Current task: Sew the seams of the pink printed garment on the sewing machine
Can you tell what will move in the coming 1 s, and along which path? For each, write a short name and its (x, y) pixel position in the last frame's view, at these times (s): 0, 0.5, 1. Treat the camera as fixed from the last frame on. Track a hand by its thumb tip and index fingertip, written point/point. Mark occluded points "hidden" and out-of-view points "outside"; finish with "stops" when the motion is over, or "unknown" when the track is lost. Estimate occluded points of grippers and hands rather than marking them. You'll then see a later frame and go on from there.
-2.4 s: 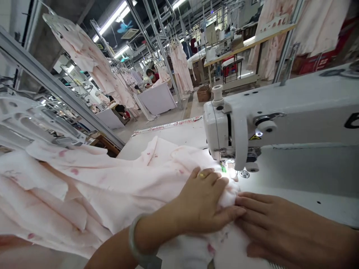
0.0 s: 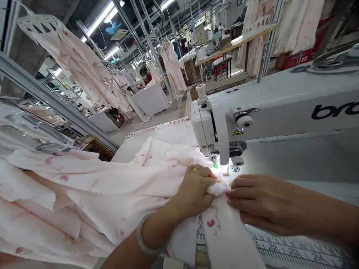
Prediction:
large pink printed garment: (143, 188) (144, 185) (146, 180)
left hand: (215, 190)/(219, 193) (213, 208)/(222, 189) (209, 180)/(217, 173)
right hand: (234, 213)/(231, 215) (230, 194)/(213, 184) (227, 180)/(214, 173)

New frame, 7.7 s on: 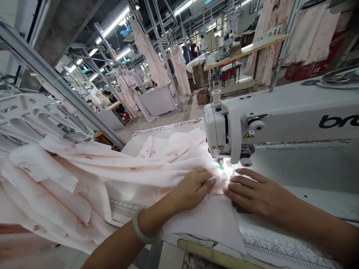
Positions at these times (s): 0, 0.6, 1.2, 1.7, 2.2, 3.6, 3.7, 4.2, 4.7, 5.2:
large pink printed garment: (160, 168) (159, 168) (161, 168) (161, 164) (159, 159) (158, 159) (159, 159) (157, 162) stops
left hand: (213, 178)/(208, 189) (218, 196)/(219, 195) (220, 200)/(226, 196) (221, 186)/(226, 182) (216, 177)/(221, 177) (221, 185)/(221, 186) (219, 183)/(219, 182) (220, 191)/(221, 193) (215, 186)/(221, 182) (218, 185)/(218, 188)
right hand: (235, 191)/(224, 195) (235, 208)/(236, 217) (234, 198)/(228, 198) (232, 184)/(225, 182) unknown

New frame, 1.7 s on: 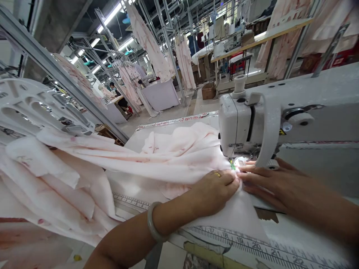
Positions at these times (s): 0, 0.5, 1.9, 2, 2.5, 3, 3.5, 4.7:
left hand: (232, 188)/(237, 183) (226, 177)/(231, 177) (232, 186)/(231, 186) (229, 183)/(229, 182) (230, 192)/(232, 195) (225, 187)/(232, 183) (229, 186)/(229, 189) (234, 195)/(239, 195)

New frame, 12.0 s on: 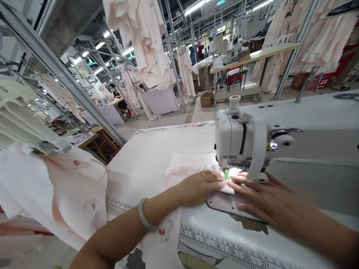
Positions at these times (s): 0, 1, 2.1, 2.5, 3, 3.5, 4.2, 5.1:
narrow pink printed fabric piece: (182, 183) (180, 178) (160, 157) stops
ruffled pink printed fabric piece: hidden hidden (193, 221) (200, 234) (206, 227) (212, 225) (204, 208) (203, 198)
left hand: (214, 188)/(228, 190) (213, 181)/(224, 179) (185, 150)/(191, 146) (217, 238)/(209, 211) (232, 201)/(218, 189) (216, 186)/(219, 185) (216, 187)/(225, 184) (218, 185)/(225, 184)
right hand: (238, 203)/(222, 183) (240, 199)/(230, 186) (238, 197)/(228, 193) (233, 210)/(227, 204) (230, 206)/(219, 189) (238, 203)/(230, 192) (237, 196)/(225, 191) (240, 192)/(230, 186)

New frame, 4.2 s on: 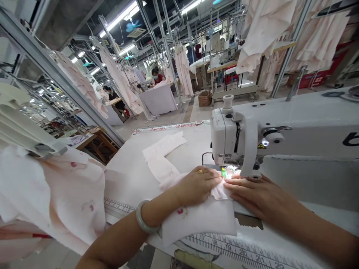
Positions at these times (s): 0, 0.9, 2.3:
narrow pink printed fabric piece: (160, 155) (160, 155) (118, 211)
ruffled pink printed fabric piece: (202, 205) (200, 196) (190, 194)
left hand: (213, 186)/(222, 182) (215, 183)/(222, 182) (158, 207)/(156, 214)
right hand: (234, 193)/(222, 189) (236, 190)/(227, 184) (224, 235)/(209, 209)

